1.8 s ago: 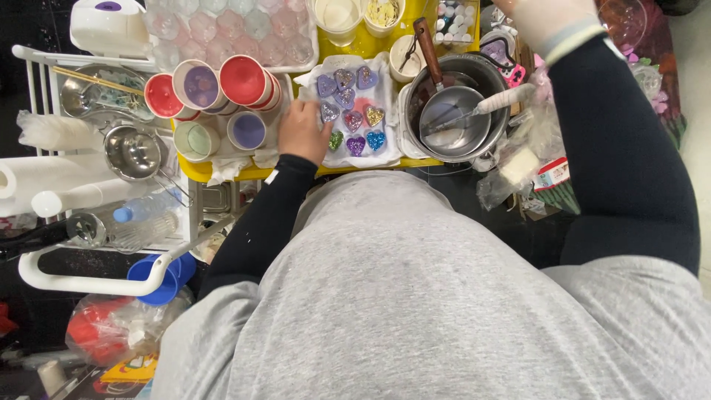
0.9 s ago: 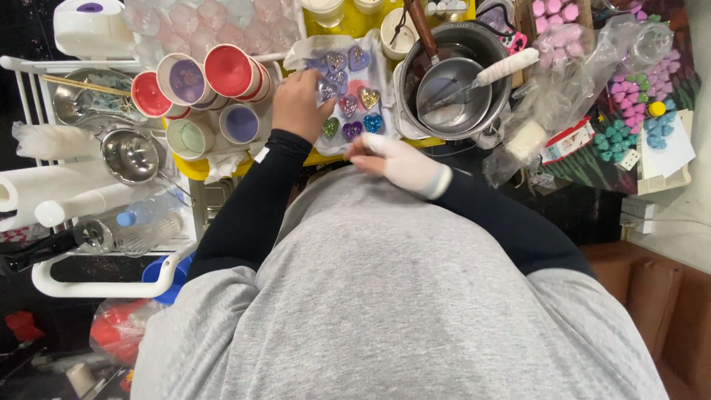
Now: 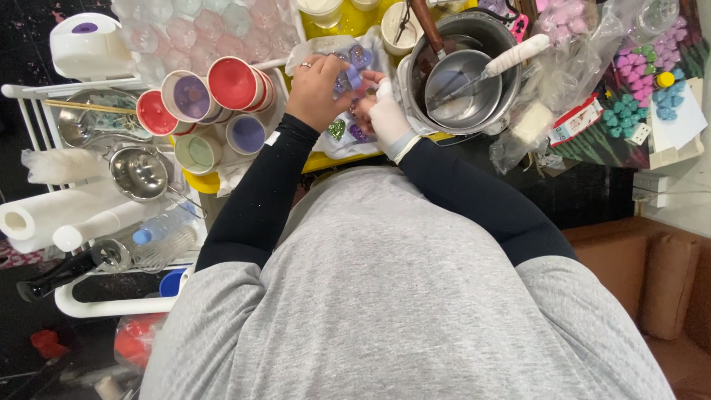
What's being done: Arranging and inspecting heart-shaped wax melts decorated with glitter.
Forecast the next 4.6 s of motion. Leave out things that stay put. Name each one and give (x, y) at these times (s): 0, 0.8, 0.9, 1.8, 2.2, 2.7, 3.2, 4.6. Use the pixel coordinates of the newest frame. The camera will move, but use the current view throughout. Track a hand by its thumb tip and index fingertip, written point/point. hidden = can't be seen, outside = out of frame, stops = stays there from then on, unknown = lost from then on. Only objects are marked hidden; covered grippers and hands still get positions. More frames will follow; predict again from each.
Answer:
silver glitter lavender heart wax melt: (348, 80) (339, 85) (339, 84) (339, 64) (327, 70) stops
left hand: (348, 94)/(345, 69) (343, 98)/(332, 76) (343, 97)/(332, 76) (343, 76)/(330, 57) (331, 80)/(318, 63) (332, 81)/(315, 67) (331, 81)/(313, 68) (337, 83)/(322, 62)
right hand: (361, 106)/(365, 74) (355, 113)/(356, 72) (355, 117)/(352, 76) (352, 89)/(347, 50) (345, 92)/(338, 54) (343, 93)/(332, 57) (348, 90)/(340, 50) (354, 104)/(346, 65)

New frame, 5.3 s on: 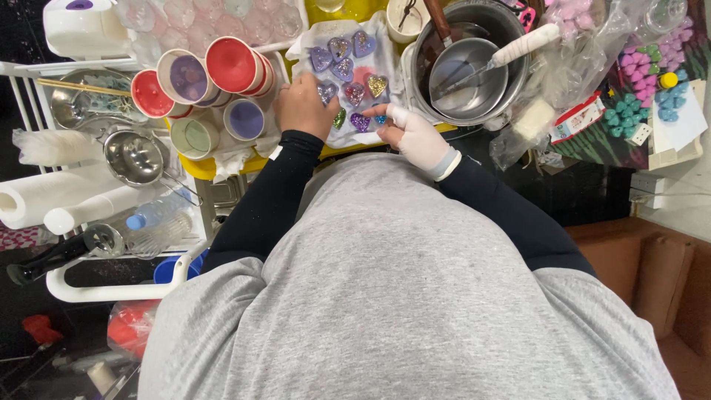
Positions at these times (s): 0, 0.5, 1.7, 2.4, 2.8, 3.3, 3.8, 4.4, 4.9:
green glitter heart wax melt: (339, 118) (339, 118) (347, 91) (353, 65) (351, 63) (347, 63) (344, 64) (340, 46) (355, 44)
left hand: (336, 101)/(316, 88) (340, 125)/(321, 101) (343, 105)/(351, 70) (351, 78)/(353, 51) (352, 76)/(350, 52) (355, 76)/(345, 51) (354, 76)/(340, 53) (346, 58)/(334, 37) (363, 58)/(354, 28)
right hand: (376, 131)/(362, 118) (379, 134)/(363, 121) (361, 83)/(360, 105) (365, 80)/(360, 66) (368, 81)/(373, 49) (364, 98)/(362, 59) (369, 88)/(373, 49) (363, 74)/(365, 30) (357, 85)/(375, 36)

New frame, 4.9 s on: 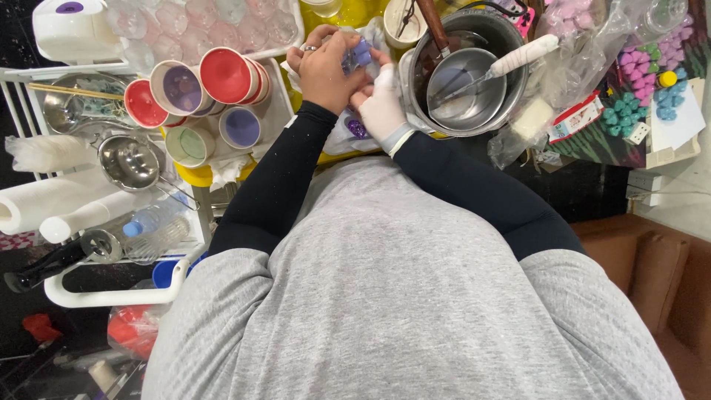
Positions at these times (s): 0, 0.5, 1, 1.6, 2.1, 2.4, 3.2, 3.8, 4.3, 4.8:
green glitter heart wax melt: (354, 58) (356, 54) (356, 53) (328, 58) (328, 64) (328, 74) (326, 131) hidden hidden hidden
left hand: (362, 70)/(353, 41) (357, 71)/(351, 43) (358, 68)/(356, 40) (335, 69)/(321, 47) (336, 78)/(318, 57) (334, 92)/(315, 69) (335, 137)/(316, 132) (353, 149)/(332, 129) (352, 142)/(339, 127) (358, 132)/(346, 103)
right hand: (356, 96)/(374, 48) (358, 95)/(379, 50) (351, 99)/(370, 51) (348, 99)/(336, 48) (348, 97)/(345, 53) (355, 109)/(352, 57) (377, 158)/(355, 134) (383, 156)/(359, 132) (373, 138)/(368, 121) (364, 113)/(351, 117)

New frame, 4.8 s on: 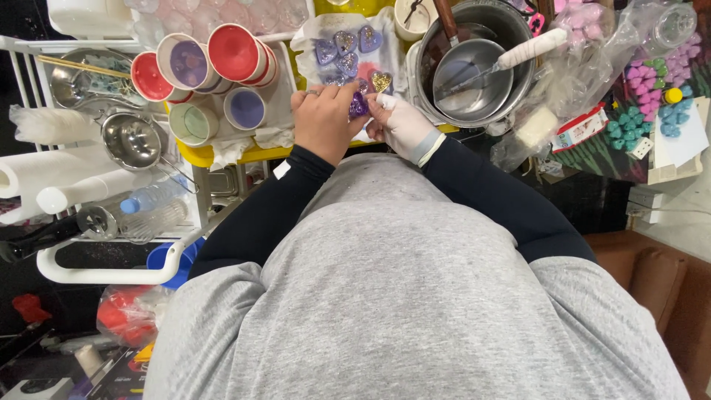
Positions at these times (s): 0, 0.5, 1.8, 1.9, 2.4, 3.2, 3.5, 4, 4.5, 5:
purple glitter heart wax melt: (358, 106) (366, 59) (356, 42) (354, 39) (333, 39) (331, 39) (336, 39) (372, 32) (371, 38) (363, 38)
left hand: (365, 117)/(356, 86) (370, 75)/(369, 43) (359, 54)/(353, 30) (357, 52)/(351, 28) (337, 48)/(328, 28) (340, 54)/(324, 33) (346, 53)/(331, 31) (375, 45)/(366, 18) (371, 56)/(362, 30) (370, 55)/(354, 31)
right hand: (372, 99)/(359, 103) (380, 92)/(381, 56) (370, 80)/(369, 38) (370, 73)/(375, 31) (350, 81)/(346, 34) (351, 76)/(346, 28) (356, 73)/(363, 26) (355, 83)/(386, 34) (367, 88)/(394, 34) (369, 91)/(379, 36)

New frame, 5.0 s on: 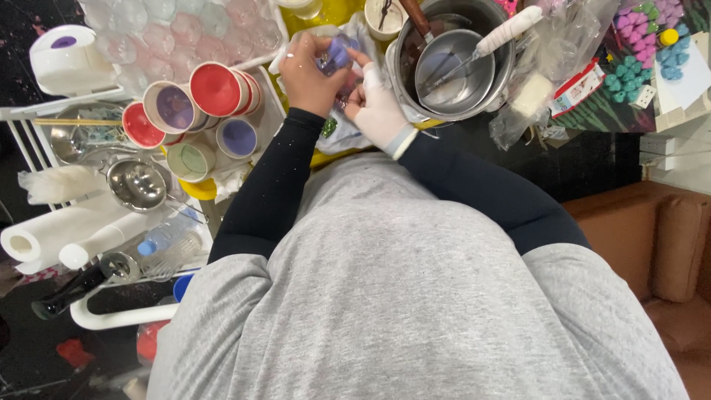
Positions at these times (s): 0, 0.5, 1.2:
purple glitter heart wax melt: (334, 57) (342, 136) (342, 132)
left hand: (345, 70)/(326, 49) (351, 144)/(340, 127) (351, 145)/(331, 129)
right hand: (350, 106)/(351, 50) (383, 165)/(364, 150) (384, 159)/(370, 147)

